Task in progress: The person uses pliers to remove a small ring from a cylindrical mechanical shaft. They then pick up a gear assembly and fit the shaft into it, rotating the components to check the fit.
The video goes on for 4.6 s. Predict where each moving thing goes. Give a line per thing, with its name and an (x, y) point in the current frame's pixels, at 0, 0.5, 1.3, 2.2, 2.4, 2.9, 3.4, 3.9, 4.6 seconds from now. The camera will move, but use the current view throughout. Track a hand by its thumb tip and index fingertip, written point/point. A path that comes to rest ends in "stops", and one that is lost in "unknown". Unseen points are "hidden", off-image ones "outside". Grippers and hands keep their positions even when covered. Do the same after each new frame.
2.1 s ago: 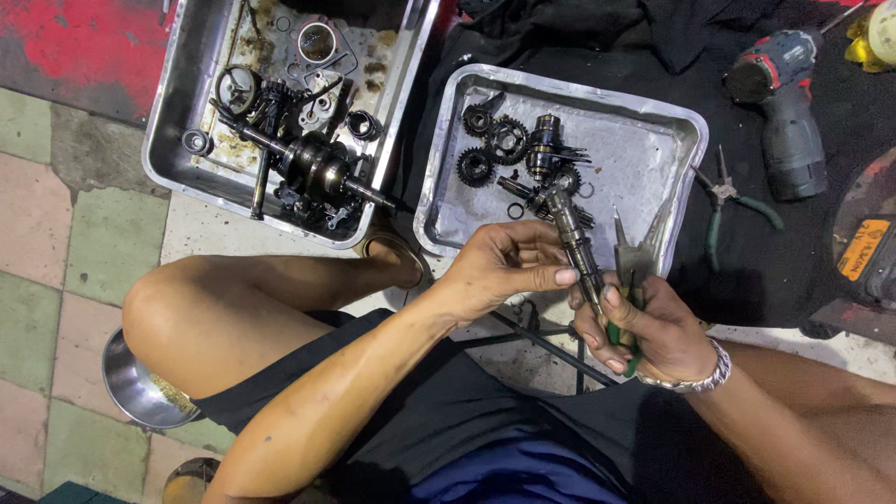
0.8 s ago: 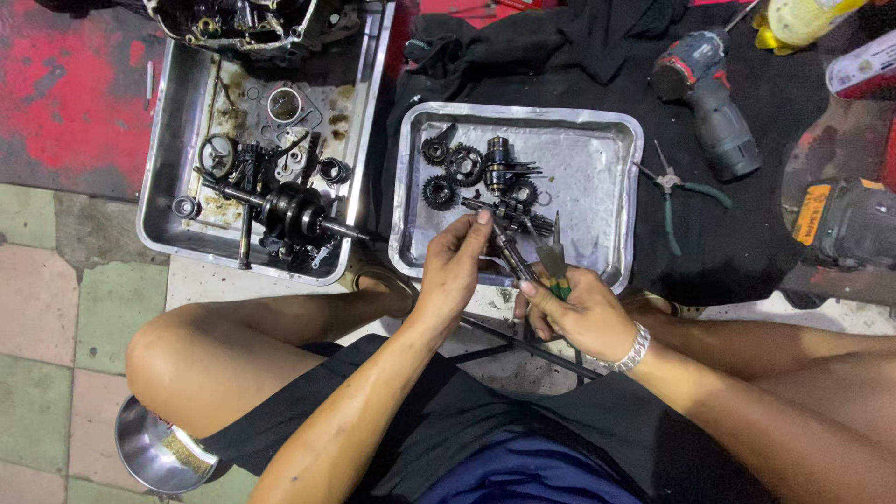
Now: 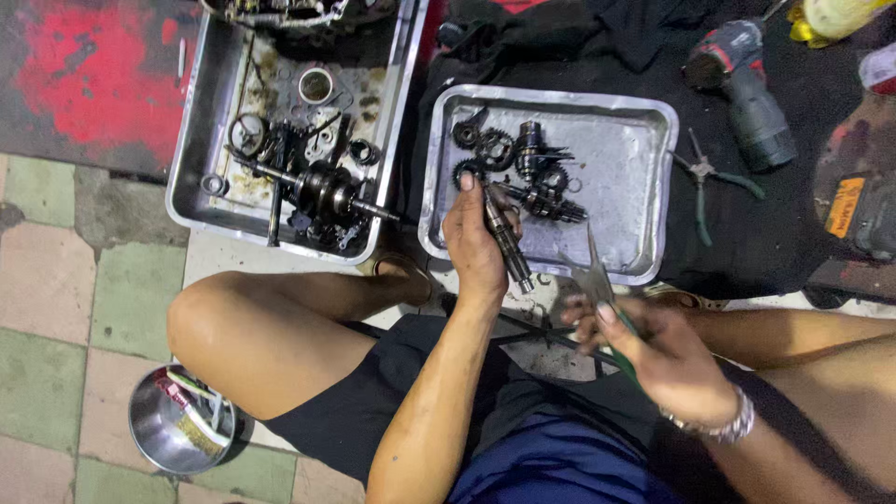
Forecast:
green-handled pliers with yellow trim: (601, 297) (550, 335) (542, 344) (553, 344) (551, 345) (545, 344) (545, 344) (550, 348) (539, 353)
bare splined steel shaft: (504, 238) (511, 242) (520, 247) (527, 251) (528, 252) (526, 252) (534, 255) (534, 255) (515, 260)
left hand: (463, 181)/(500, 201) (474, 180)/(514, 207) (494, 184)/(530, 214) (503, 187)/(538, 219) (507, 187)/(539, 220) (505, 190)/(536, 222) (514, 197)/(541, 231) (518, 199)/(543, 235) (472, 212)/(514, 233)
right hand: (595, 313)/(567, 316) (549, 360)/(526, 335) (542, 362)/(512, 347) (557, 360)/(521, 359) (553, 361)/(520, 358) (553, 360)/(516, 365) (545, 352)/(530, 383) (539, 363)/(552, 396) (528, 364)/(533, 398)

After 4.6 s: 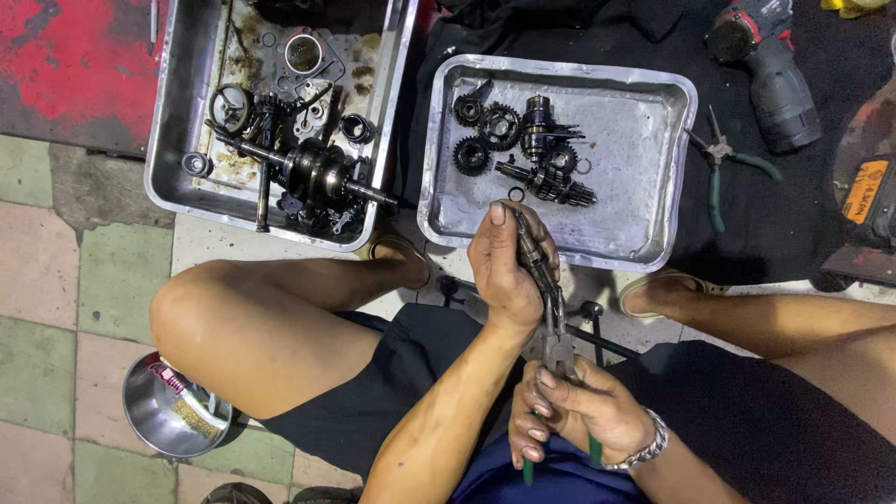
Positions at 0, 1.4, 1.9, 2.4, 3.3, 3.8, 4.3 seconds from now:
green-handled pliers with yellow trim: (557, 361) (562, 367) (562, 363) (569, 361) (554, 320) (629, 291) (655, 319)
bare splined steel shaft: (535, 262) (540, 261) (536, 264) (547, 268) (545, 257) (562, 246) (568, 270)
left hand: (489, 209)/(534, 232) (501, 211)/(534, 230) (502, 207)/(536, 236) (554, 252)/(556, 239) (560, 231)/(535, 233) (551, 218)/(555, 216) (588, 306)/(589, 268)
right hand: (547, 373)/(550, 409) (557, 379)/(565, 420) (559, 378)/(570, 410) (561, 375)/(576, 411) (533, 329)/(555, 361) (598, 284)/(564, 303) (619, 312)/(586, 312)

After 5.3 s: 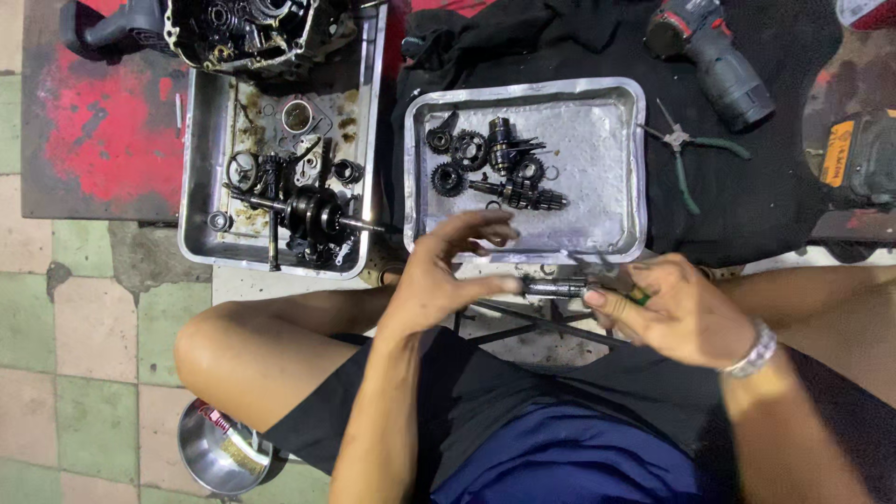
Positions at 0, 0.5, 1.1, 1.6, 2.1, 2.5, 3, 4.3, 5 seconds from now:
green-handled pliers with yellow trim: (626, 286) (586, 261) (592, 297) (640, 258) (584, 237) (607, 203) (602, 200) (633, 195) (645, 146)
bare splined steel shaft: (557, 287) (540, 277) (552, 301) (611, 244) (555, 224) (532, 223) (531, 219) (583, 171) (567, 170)
left hand: (520, 289)/(512, 218) (566, 311)/(556, 274) (553, 317)/(546, 302) (482, 226)/(476, 217) (538, 235)/(541, 219) (537, 253)/(531, 209) (537, 247)/(530, 222) (503, 220)/(510, 183) (529, 222)/(516, 186)
right hand: (590, 302)/(609, 314) (561, 286)/(594, 302) (582, 334)/(593, 346) (619, 279)/(622, 298) (576, 279)/(562, 231) (579, 243)/(582, 244) (572, 238)/(574, 239) (613, 195)/(609, 190) (622, 174)/(646, 129)

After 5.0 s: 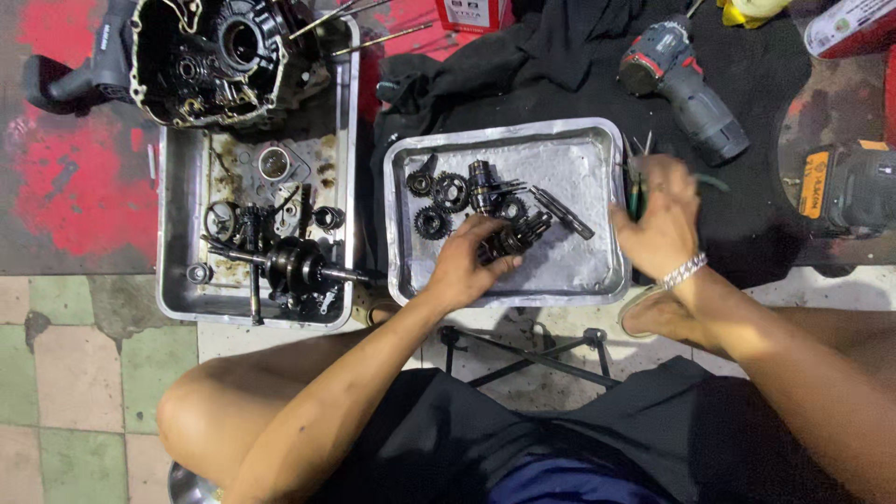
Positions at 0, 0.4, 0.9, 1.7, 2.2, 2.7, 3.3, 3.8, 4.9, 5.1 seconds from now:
dark gear assembly on a shaft: (512, 238) (547, 253) (539, 273) (552, 262) (535, 275) (539, 283) (542, 288) (540, 288) (556, 282) (557, 283)
left hand: (521, 265)/(506, 225) (543, 286)/(536, 255) (515, 284)/(515, 250) (504, 295)/(514, 283) (508, 279)/(508, 243) (508, 298)/(515, 271) (513, 305)/(514, 274) (511, 309)/(520, 269) (497, 300)/(502, 257) (498, 282)/(502, 259)
right hand: (616, 208)/(639, 163) (539, 301)/(536, 235) (541, 312)/(536, 242) (562, 291)/(554, 248) (544, 295)/(536, 261) (535, 305)/(534, 271) (535, 308)/(532, 275) (536, 310)/(534, 279) (548, 295)/(556, 269) (549, 298)/(559, 272)

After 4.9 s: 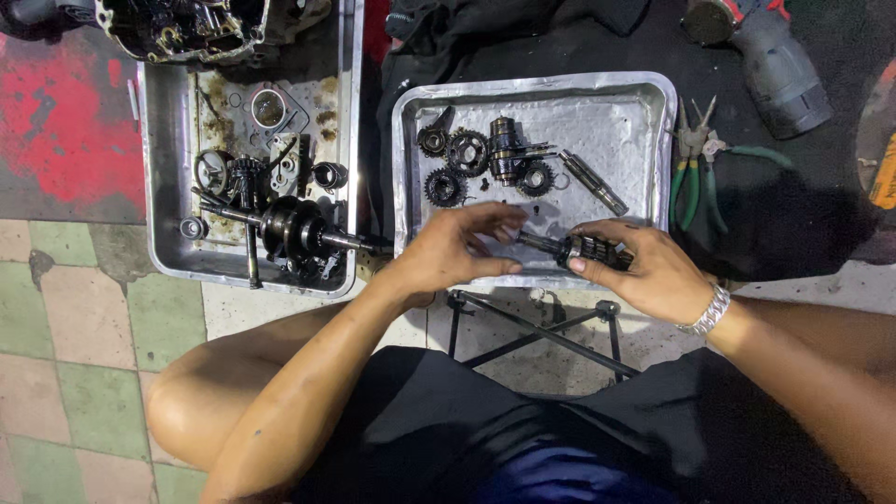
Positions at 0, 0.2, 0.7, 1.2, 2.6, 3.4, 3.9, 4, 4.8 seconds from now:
dark gear assembly on a shaft: (581, 251) (582, 251) (572, 265) (571, 265) (576, 263) (568, 268) (563, 257) stops
small dark washer: (507, 232) (504, 230) (499, 222) (493, 213) stops
small dark washer: hidden hidden hidden hidden (516, 256) (497, 233) (485, 219) stops
left hand: (513, 274)/(522, 222) (515, 251)/(521, 223) (539, 293)/(550, 246) (545, 290)/(547, 250) (523, 276)/(515, 256) (545, 301)/(548, 249) (542, 278)/(529, 261) (545, 260)/(535, 270) (552, 285)/(547, 235)
right hand: (572, 268)/(583, 235) (572, 271)/(585, 238) (567, 286)/(567, 249) (568, 289)/(566, 253) (572, 286)/(569, 249) (571, 298)/(563, 262) (561, 292)/(564, 230) (561, 292)/(561, 229) (562, 291)/(571, 231)

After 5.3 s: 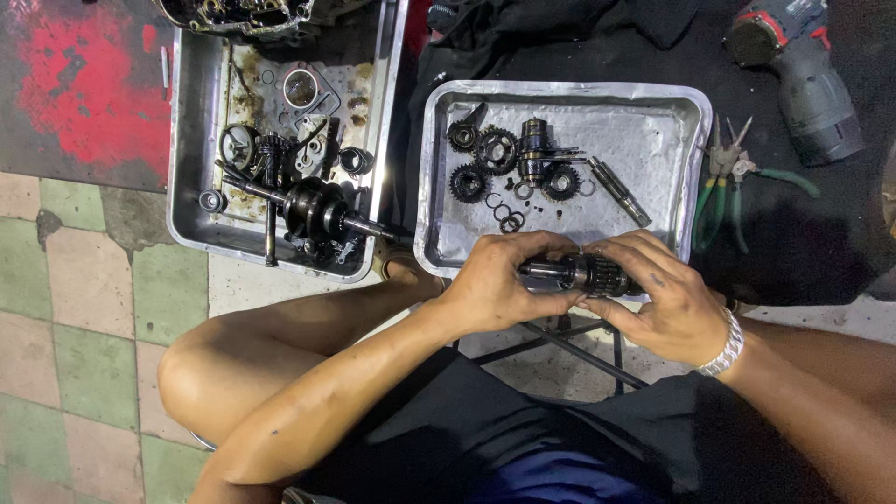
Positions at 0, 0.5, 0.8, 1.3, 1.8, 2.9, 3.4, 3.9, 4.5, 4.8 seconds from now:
dark gear assembly on a shaft: (585, 273) (587, 283) (587, 280) (592, 282) (589, 279) (584, 297) (584, 298) (581, 292) (610, 264) (612, 259)
left hand: (575, 303)/(571, 249) (575, 277)/(563, 279) (573, 313)/(570, 247) (555, 304)/(567, 265) (557, 291)/(557, 269) (574, 319)/(563, 285) (573, 318)/(559, 288) (569, 316)/(561, 281) (517, 249)/(522, 221) (519, 250)/(518, 233)
right hand: (582, 306)/(593, 247) (592, 307)/(593, 255) (593, 308)/(602, 251) (591, 315)/(602, 256) (596, 312)/(606, 253) (580, 329)/(580, 277) (581, 329)/(581, 278) (581, 325)/(581, 270) (597, 286)/(612, 251) (601, 283)/(618, 255)

